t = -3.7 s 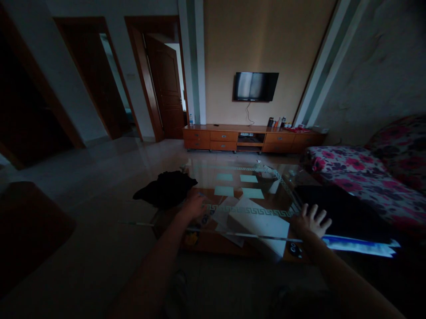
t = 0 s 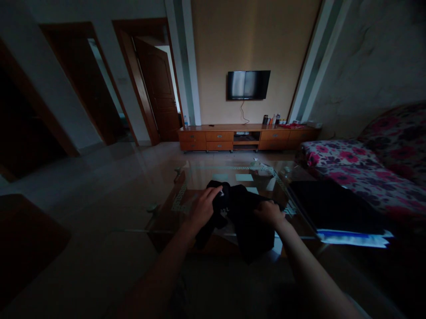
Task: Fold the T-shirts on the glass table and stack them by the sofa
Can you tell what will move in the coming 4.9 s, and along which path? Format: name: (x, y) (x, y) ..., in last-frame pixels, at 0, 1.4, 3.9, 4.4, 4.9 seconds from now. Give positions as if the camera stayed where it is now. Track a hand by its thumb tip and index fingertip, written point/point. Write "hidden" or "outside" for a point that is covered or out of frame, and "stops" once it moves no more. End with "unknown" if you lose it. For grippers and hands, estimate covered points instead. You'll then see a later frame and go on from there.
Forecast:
black T-shirt with PAWS logo: (240, 217) (227, 219) (230, 198) (221, 172) (220, 167)
left hand: (212, 202)/(222, 187) (205, 194)/(203, 192) (157, 154)/(159, 156) (20, 90)/(27, 63) (102, 138)/(117, 131)
right hand: (254, 208)/(255, 207) (250, 200)/(251, 197) (313, 151)/(311, 153) (415, 73)/(387, 69) (337, 126)/(325, 125)

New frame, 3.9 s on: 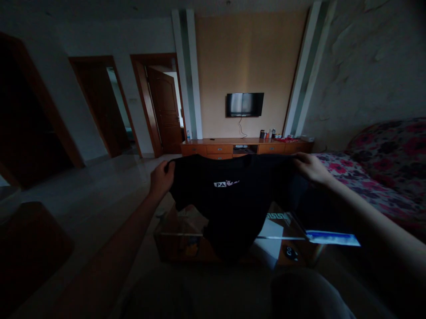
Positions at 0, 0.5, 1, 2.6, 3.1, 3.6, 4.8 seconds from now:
black T-shirt with PAWS logo: (230, 199) (223, 176) (222, 174) (227, 215) (228, 220) (225, 204) (228, 226)
left hand: (174, 165)/(175, 166) (114, 128)/(118, 114) (141, 152)/(149, 148) (138, 162)/(142, 163) (133, 176)/(134, 181) (195, 166)/(189, 160) (205, 223)/(200, 213)
right hand: (291, 162)/(291, 163) (327, 119)/(317, 114) (302, 145)/(297, 143) (323, 158)/(321, 165) unknown

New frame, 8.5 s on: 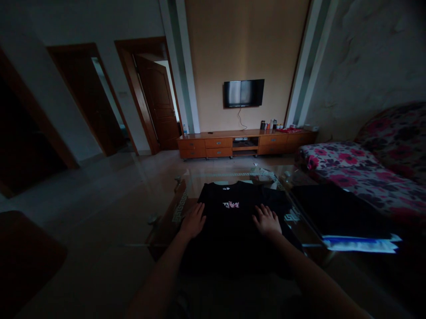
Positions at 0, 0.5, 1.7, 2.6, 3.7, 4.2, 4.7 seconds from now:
left hand: (206, 217)/(206, 206) (202, 209)/(198, 209) (206, 199)/(201, 191) (207, 200)/(207, 198) (209, 212)/(206, 201) (208, 212)/(207, 202) unknown

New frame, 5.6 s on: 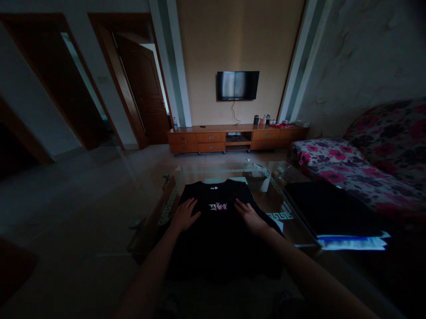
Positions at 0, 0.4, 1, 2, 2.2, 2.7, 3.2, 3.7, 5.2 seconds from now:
black T-shirt with PAWS logo: (221, 229) (221, 229) (221, 229) (220, 230) (220, 230) (219, 228) (219, 229) (217, 229) (221, 214)
right hand: (248, 219)/(234, 206) (243, 212)/(235, 204) (248, 216)/(246, 203) (235, 202)/(239, 191) (235, 207)/(237, 195) (235, 200)/(239, 188) (238, 195)/(241, 190) (245, 225)/(245, 211) (243, 192)/(244, 183)

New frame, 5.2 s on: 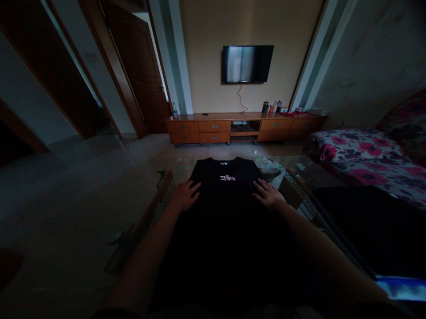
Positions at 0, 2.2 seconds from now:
left hand: (199, 194)/(200, 184) (158, 246)/(159, 238)
right hand: (254, 195)/(255, 183) (321, 238)/(311, 230)

